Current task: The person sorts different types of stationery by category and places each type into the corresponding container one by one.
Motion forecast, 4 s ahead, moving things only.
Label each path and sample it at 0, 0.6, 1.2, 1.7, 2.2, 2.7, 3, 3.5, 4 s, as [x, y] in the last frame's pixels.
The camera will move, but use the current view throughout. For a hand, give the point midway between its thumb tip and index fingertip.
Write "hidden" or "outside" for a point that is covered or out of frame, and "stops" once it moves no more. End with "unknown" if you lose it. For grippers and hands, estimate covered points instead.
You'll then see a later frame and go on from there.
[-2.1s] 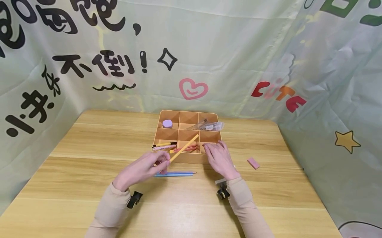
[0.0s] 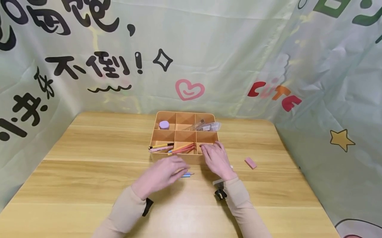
light blue pencil: [186, 177] [186, 177] [186, 177] [186, 177] [170, 178] [169, 179] [169, 179] [174, 173] [173, 163]
left hand: [190, 170] [167, 179] [162, 177] [162, 178] [160, 178] [161, 180] [161, 180] [167, 179] [169, 173]

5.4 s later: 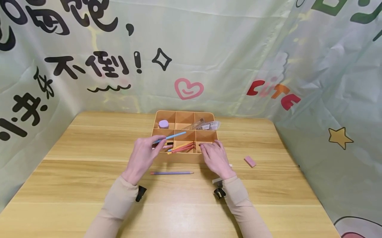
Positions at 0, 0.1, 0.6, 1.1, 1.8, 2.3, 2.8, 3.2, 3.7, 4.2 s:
light blue pencil: [169, 137] [169, 138] [179, 138] [181, 143] [178, 145] stops
left hand: [169, 141] [171, 141] [178, 142] [180, 147] [190, 157] [174, 179] [165, 176] [163, 175] stops

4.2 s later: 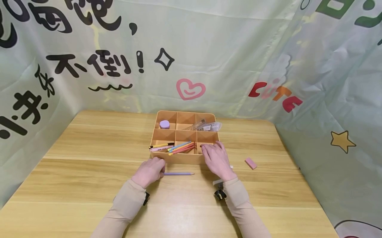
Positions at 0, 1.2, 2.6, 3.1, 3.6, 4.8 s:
purple pencil: [174, 174] [175, 173] [180, 157] [178, 137] [173, 140] [182, 150]
left hand: [164, 175] [166, 177] [172, 165] [170, 148] [168, 146] [180, 154]

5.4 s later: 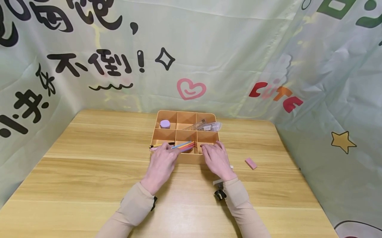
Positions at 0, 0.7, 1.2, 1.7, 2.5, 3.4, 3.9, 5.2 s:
white rectangular eraser: hidden hidden hidden hidden [228, 166] [227, 166] [226, 166] [213, 140]
left hand: [180, 155] [162, 133] [152, 134] [155, 137] stops
right hand: [205, 147] [205, 148] [205, 147] [205, 148] [225, 141] [230, 167] [230, 167] [217, 142]

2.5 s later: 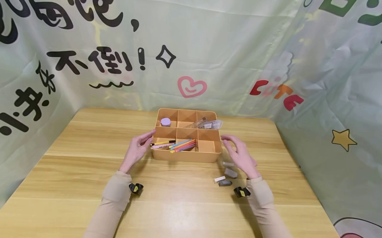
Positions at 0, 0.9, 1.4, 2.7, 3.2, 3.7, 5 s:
white rectangular eraser: [229, 164] [227, 164] [227, 164] [214, 139] hidden hidden [206, 147]
right hand: [226, 139] [231, 165] [230, 165] [218, 140] [210, 148] [209, 148] [211, 144]

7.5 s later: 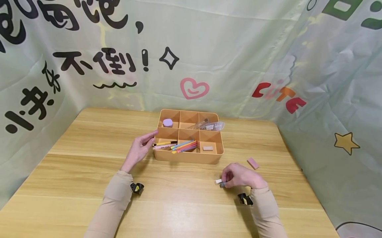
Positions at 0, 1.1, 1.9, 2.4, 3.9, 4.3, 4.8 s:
dark grey eraser: [223, 184] [221, 173] [221, 152] [210, 142] [208, 151] stops
right hand: [229, 187] [228, 175] [226, 154] [209, 144] [242, 140] [252, 152] [253, 157]

